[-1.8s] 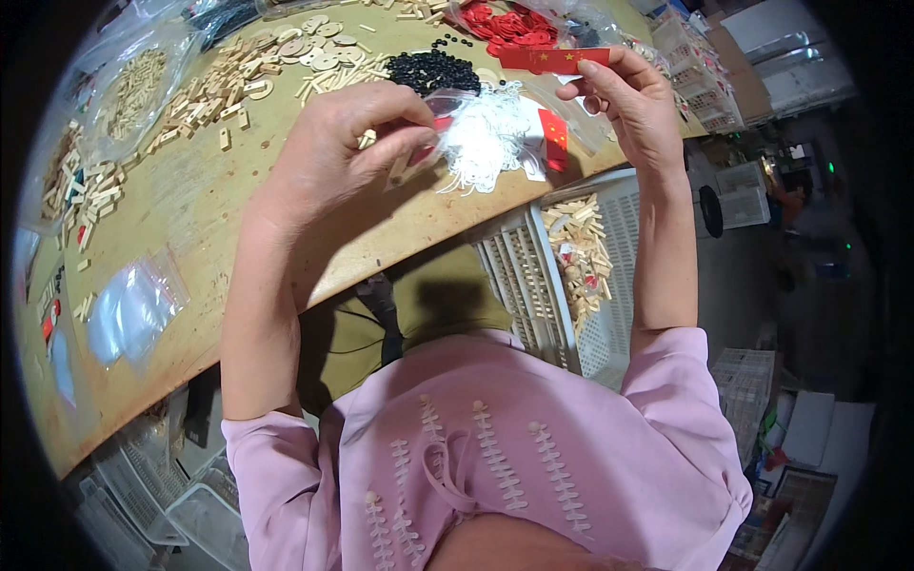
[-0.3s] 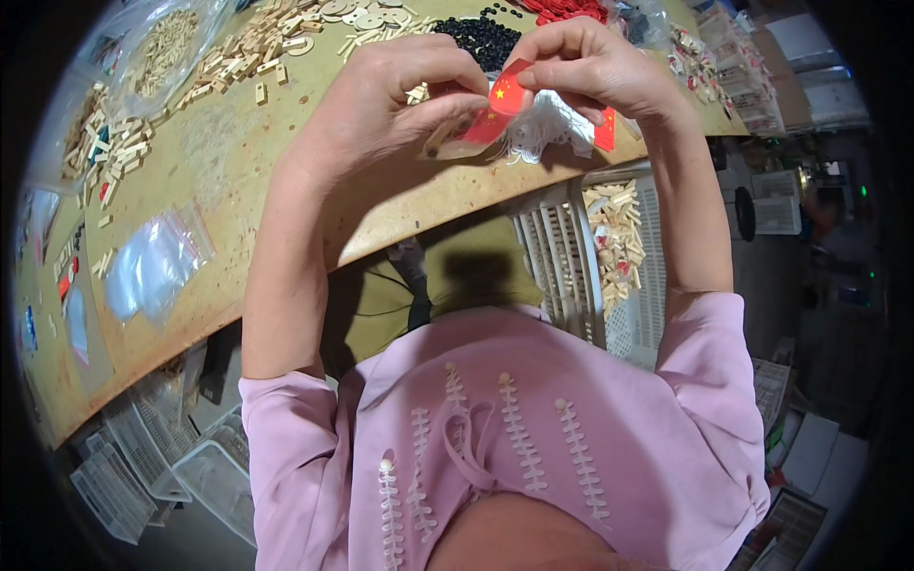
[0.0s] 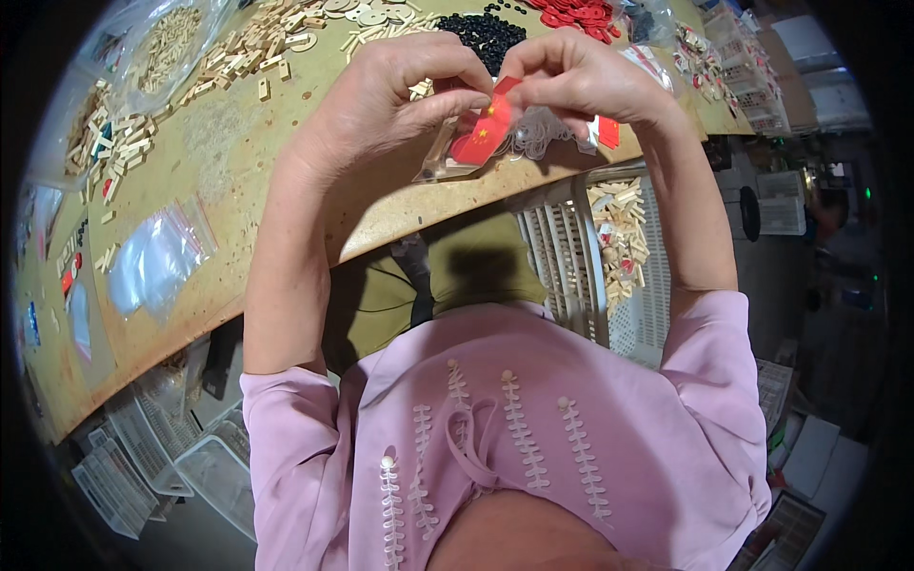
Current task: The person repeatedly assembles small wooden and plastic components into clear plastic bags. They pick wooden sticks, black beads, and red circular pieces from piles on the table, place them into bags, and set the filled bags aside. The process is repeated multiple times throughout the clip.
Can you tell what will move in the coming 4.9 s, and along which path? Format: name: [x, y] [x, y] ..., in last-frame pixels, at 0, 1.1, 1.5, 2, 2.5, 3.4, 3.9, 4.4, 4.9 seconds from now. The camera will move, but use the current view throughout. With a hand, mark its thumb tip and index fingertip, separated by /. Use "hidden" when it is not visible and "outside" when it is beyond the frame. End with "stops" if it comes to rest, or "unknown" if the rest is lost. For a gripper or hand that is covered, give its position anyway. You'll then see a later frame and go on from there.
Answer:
small red flag with yellow stars: [486, 126] [485, 216] [530, 237] [541, 220] [507, 216] [462, 238] [451, 235] [440, 231] [457, 243]
clear zip bag with craft parts: [454, 151] [478, 223] [530, 229] [535, 219] [492, 218] [446, 253] [439, 232] [444, 225] [448, 236]
white string: hidden hidden hidden [503, 79] [436, 128] [441, 256] [455, 245] [469, 236] [468, 239]
left hand: [477, 104]/[475, 88] [488, 190]/[475, 184] [523, 154]/[524, 151] [502, 69]/[499, 62] [428, 126]/[422, 120] [451, 288]/[444, 239] [432, 255]/[421, 218] [407, 219]/[413, 215] [450, 213]/[440, 212]
right hand: [509, 96]/[501, 97] [508, 210]/[507, 198] [547, 225]/[542, 218] [546, 240]/[549, 228] [517, 235]/[514, 227] [468, 269]/[470, 261] [471, 241]/[462, 232] [487, 194]/[471, 181] [468, 205]/[466, 197]

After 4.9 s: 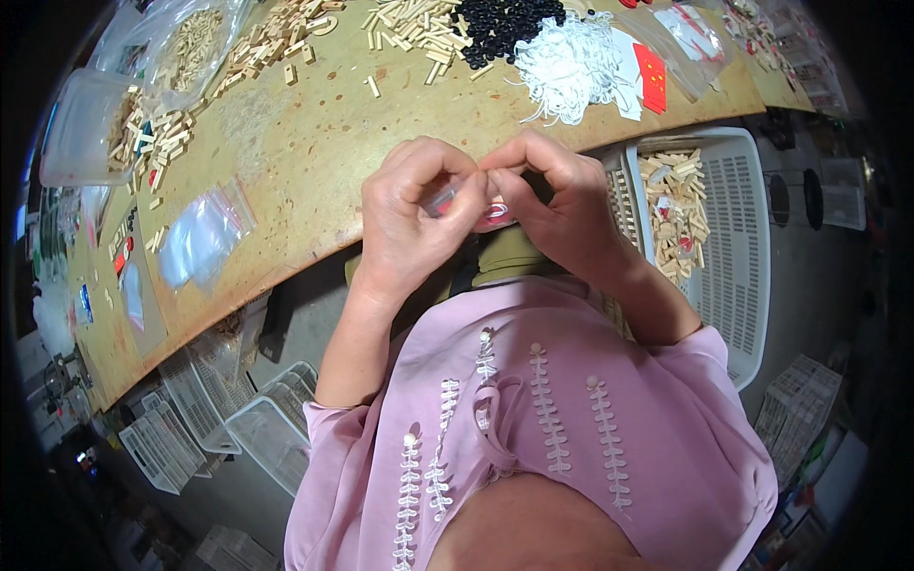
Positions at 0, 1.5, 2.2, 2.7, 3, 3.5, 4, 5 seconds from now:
clear zip bag: hidden [215, 228] [322, 214] [379, 199] [376, 177] [383, 195] [383, 245] [382, 220]
bunch of small wooden sticks: [156, 238] [156, 238] [156, 238] [156, 238] [156, 238] [156, 238] [156, 238] [171, 182]
left hand: [479, 185]/[468, 184] [232, 223]/[221, 234] [283, 228]/[284, 235] [381, 208]/[360, 197] [390, 213]/[384, 209] [405, 248]/[388, 247] [160, 246]/[153, 219] [176, 197]/[164, 178]
right hand: [497, 176]/[495, 168] [647, 80]/[629, 63] [381, 187]/[362, 170] [399, 205]/[403, 219] [399, 203]/[409, 215] [424, 180]/[424, 192] [444, 234]/[418, 234] [425, 209]/[409, 208]

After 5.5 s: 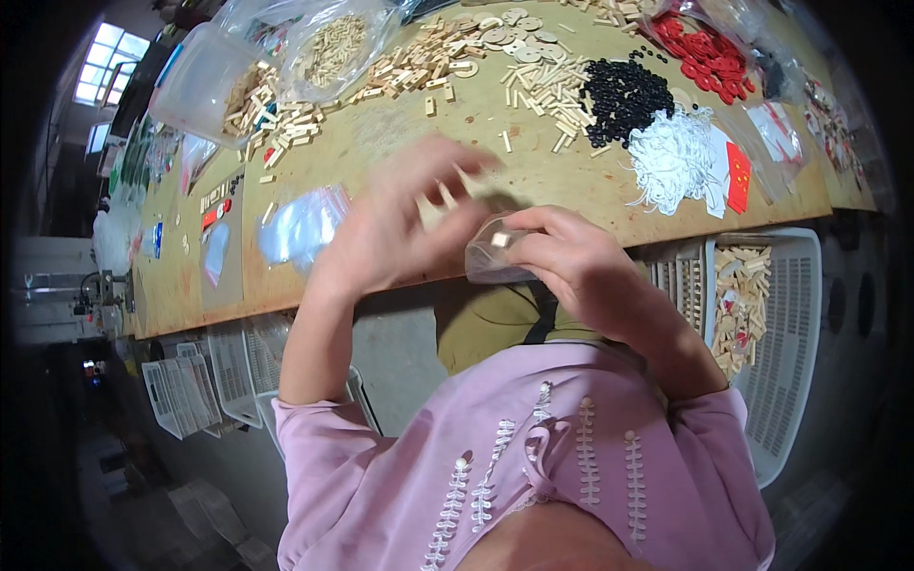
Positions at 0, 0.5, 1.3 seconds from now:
clear zip bag: [496, 253] [543, 246] [571, 240]
bunch of small wooden sticks: [501, 240] [552, 264] [578, 263]
left hand: [475, 197]/[470, 161] [458, 94]/[444, 88] [523, 60]/[517, 45]
right hand: [526, 270]/[510, 256] [571, 259]/[567, 247] [595, 247]/[594, 236]

